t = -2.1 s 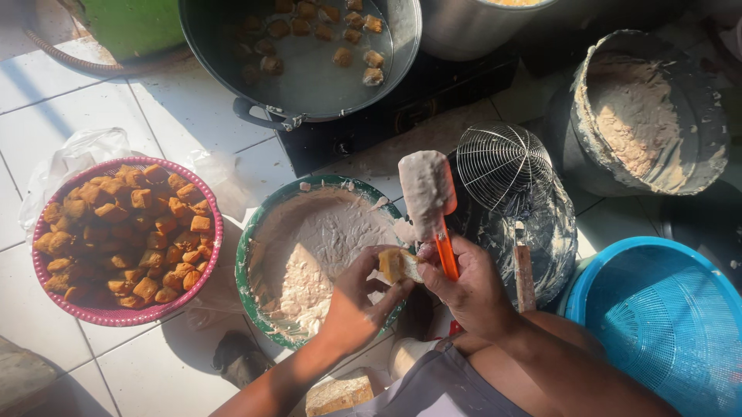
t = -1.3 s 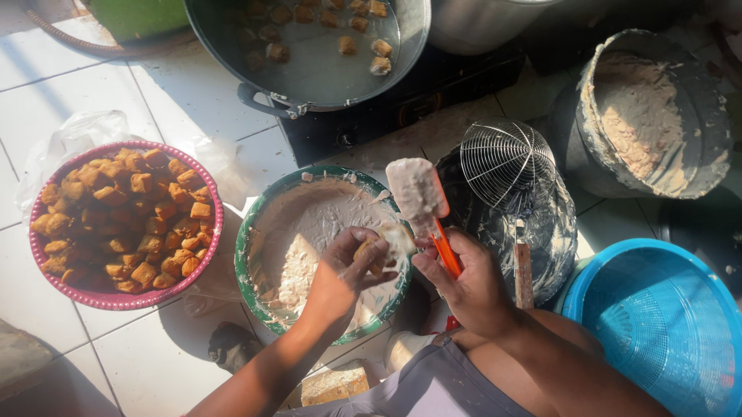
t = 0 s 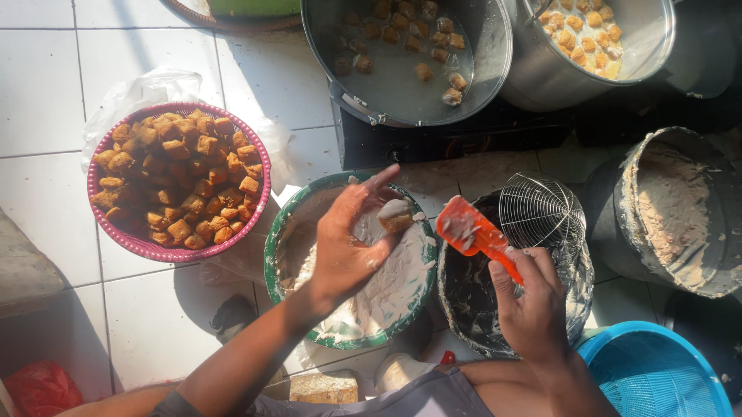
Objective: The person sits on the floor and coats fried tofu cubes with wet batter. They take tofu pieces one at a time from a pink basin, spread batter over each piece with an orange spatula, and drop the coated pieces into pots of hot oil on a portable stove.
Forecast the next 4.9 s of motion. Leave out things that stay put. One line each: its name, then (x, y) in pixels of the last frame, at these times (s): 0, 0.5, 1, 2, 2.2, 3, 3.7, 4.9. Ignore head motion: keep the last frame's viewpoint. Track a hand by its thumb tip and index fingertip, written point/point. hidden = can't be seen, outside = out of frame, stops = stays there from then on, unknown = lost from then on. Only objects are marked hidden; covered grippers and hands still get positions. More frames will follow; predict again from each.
orange spatula: (485, 237) (431, 259) (466, 239) (372, 312) (365, 333) (393, 305) stops
fried tofu cube: (395, 215) (402, 228) (387, 159) hidden hidden hidden hidden hidden
black stove knob: (394, 155) (394, 155) (394, 155) (394, 155) (394, 155) (394, 155) (383, 134) (388, 136)
left hand: (410, 232)/(394, 170) (396, 243)/(410, 178) (394, 164)/(378, 106) (222, 199)/(208, 163) (224, 200)/(214, 162) (243, 188)/(221, 138) (240, 155)/(226, 113) (245, 136)/(235, 98)
right hand: (493, 264)/(500, 253) (454, 284)/(440, 283) (490, 264)/(465, 272) (379, 305)/(376, 302) (379, 332)/(363, 327) (384, 146)/(390, 152) (371, 116)/(375, 127) (373, 111)/(373, 106)

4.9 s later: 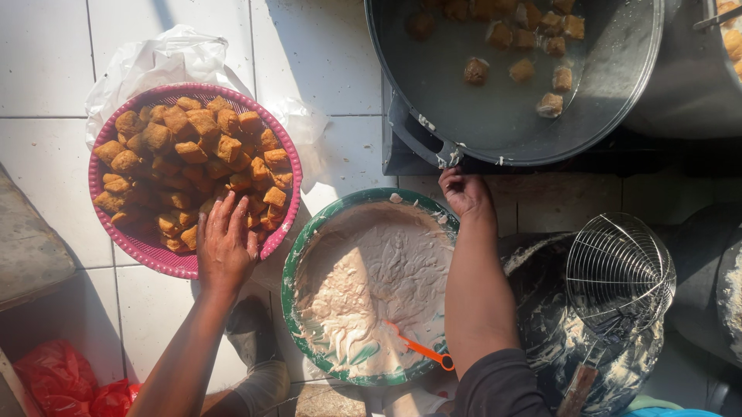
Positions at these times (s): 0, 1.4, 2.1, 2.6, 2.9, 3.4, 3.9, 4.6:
orange spatula: (417, 346) (417, 346) (417, 346) (417, 346) (417, 346) (417, 346) (405, 348) (378, 354)
black stove knob: (452, 175) (449, 176) (449, 174) (449, 174) (447, 177) (441, 187) stops
left hand: (263, 209)/(254, 157) (254, 221)/(241, 173) (254, 221)/(241, 174) (255, 221)/(242, 173) (254, 226)/(242, 179) (245, 257)/(228, 212) (205, 287)/(201, 278) (210, 330)/(196, 328)
right hand: (443, 153)/(444, 147) (443, 160)/(432, 166) (444, 161)/(432, 165) (443, 160)/(433, 162) (446, 165)/(432, 175) (440, 211)/(451, 221) outside outside

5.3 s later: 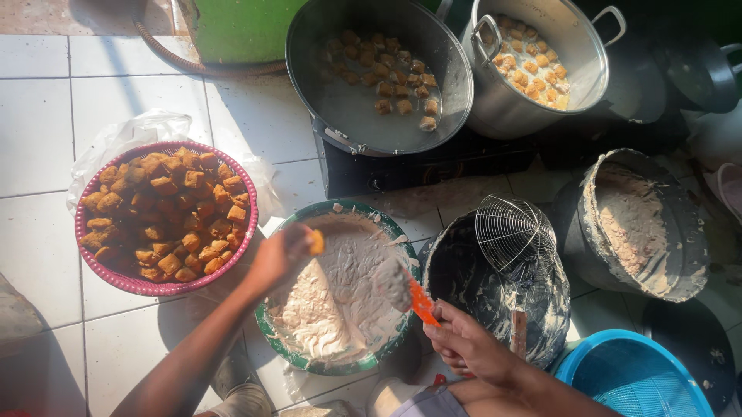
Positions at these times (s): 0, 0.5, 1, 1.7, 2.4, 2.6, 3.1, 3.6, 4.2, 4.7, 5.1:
orange spatula: (417, 298) (443, 259) (466, 248) (446, 243) (435, 257) (430, 246) (452, 264) (498, 244) (446, 275) (371, 342) (406, 318)
fried tofu cube: (314, 241) (423, 300) (428, 296) (420, 278) (377, 231) (390, 228) (391, 242) (362, 266) hidden hidden hidden
left hand: (315, 236)/(312, 230) (424, 315)/(424, 289) (426, 294)/(440, 294) (411, 280)/(414, 272) (374, 238)/(372, 232) (390, 246)/(379, 234) (391, 263)/(389, 237) (373, 257)/(370, 255) (265, 190)/(251, 165) (207, 248)/(197, 235) (194, 232)/(185, 233)
right hand: (430, 328)/(418, 321) (422, 309)/(435, 293) (441, 301)/(450, 284) (437, 284)/(433, 275) (442, 276)/(418, 283) (438, 267)/(421, 266) (452, 270)/(457, 254) (505, 262)/(474, 268) (453, 296)/(437, 294) (367, 333)/(365, 331) (404, 334)/(402, 339)

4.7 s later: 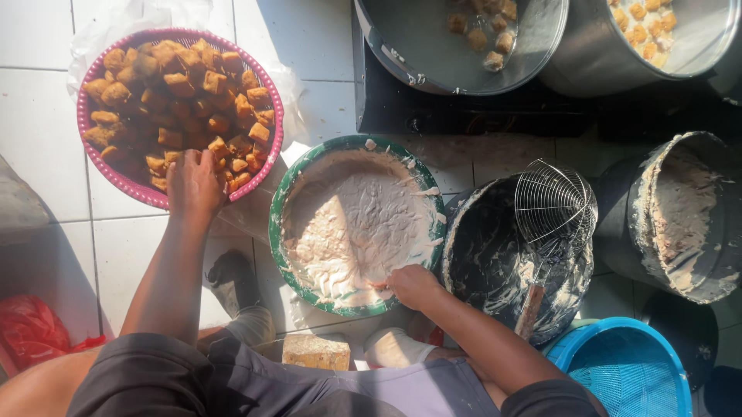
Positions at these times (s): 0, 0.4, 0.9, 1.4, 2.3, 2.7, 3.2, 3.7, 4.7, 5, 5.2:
orange spatula: (378, 285) (417, 273) (442, 223) (473, 212) (468, 221) (495, 231) (525, 219) (536, 229) (481, 247) stops
fried tofu cube: hidden hidden (415, 259) (444, 258) (451, 197) (439, 218) (382, 205) hidden hidden hidden hidden
left hand: (227, 166)/(217, 150) (214, 146)/(204, 146) (414, 254)/(411, 253) (433, 247)/(437, 256) (441, 237)/(441, 200) (446, 254)/(449, 216) (392, 215)/(388, 203) (438, 63)/(423, 18) (229, 159)/(220, 140) (246, 179)/(237, 172) (247, 186)/(239, 178)
right hand: (387, 284)/(384, 282) (429, 295)/(425, 298) (424, 280)/(438, 264) (456, 253)/(457, 246) (489, 252)/(469, 237) (508, 255)/(510, 232) (533, 250)/(502, 243) (553, 256)/(512, 262) (485, 291)/(464, 279) stops

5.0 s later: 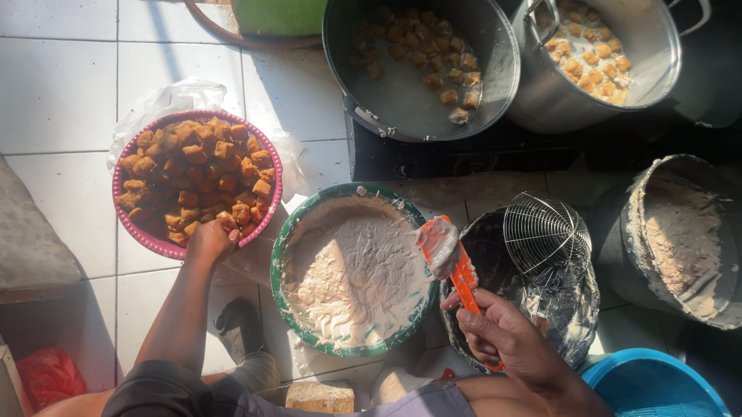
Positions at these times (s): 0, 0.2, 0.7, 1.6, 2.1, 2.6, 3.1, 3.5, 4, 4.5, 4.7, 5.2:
orange spatula: (457, 273) (457, 272) (454, 256) (480, 255) (461, 268) (470, 272) (507, 249) (519, 254) (379, 321) (366, 318) (405, 296) (438, 258)
fried tofu cube: (227, 222) (226, 224) (390, 240) (432, 267) (446, 288) (408, 247) (409, 167) hidden hidden hidden hidden hidden
left hand: (248, 226)/(240, 221) (249, 232)/(242, 226) (388, 234)/(388, 227) (414, 265)/(419, 272) (443, 305)/(447, 259) (415, 263)/(423, 239) (420, 167)/(409, 157) (355, 137)/(347, 109) (217, 241)/(207, 218) (198, 241)/(177, 225) (202, 239)/(183, 220) (364, 233)/(387, 231)
right hand: (463, 314)/(446, 306) (464, 315)/(446, 308) (436, 309)/(436, 300) (468, 294)/(450, 295) (471, 298)/(460, 283) (489, 295)/(494, 274) (516, 284)/(506, 271) (523, 288)/(494, 286) (393, 320)/(395, 324) (383, 329)/(378, 339) (422, 324)/(413, 327) (417, 302)/(419, 302)

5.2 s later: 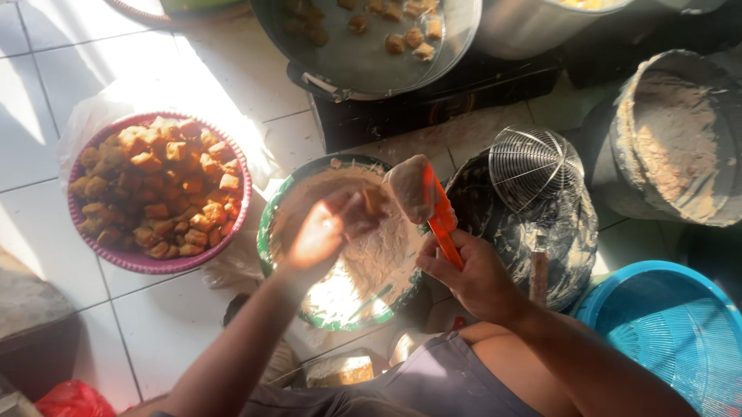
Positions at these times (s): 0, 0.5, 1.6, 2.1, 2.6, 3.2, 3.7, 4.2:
orange spatula: (434, 212) (439, 208) (451, 218) (453, 214) (446, 226) (507, 186) (422, 238) (375, 289)
fried tofu cube: (372, 203) (424, 249) (401, 198) (397, 211) (368, 201) (363, 33) hidden hidden
left hand: (351, 202)/(375, 195) (425, 269)/(410, 241) (398, 220)/(404, 212) (390, 233)/(402, 212) (366, 214)/(374, 200) (350, 51)/(326, 42) (215, 180)/(164, 148) (178, 237)/(152, 223)
right hand: (420, 261)/(423, 261) (428, 258)/(422, 249) (475, 238)/(442, 255) (471, 237)/(465, 216) (471, 246)/(470, 222) (524, 230)/(512, 209) (439, 258)/(442, 271) (378, 297)/(386, 295)

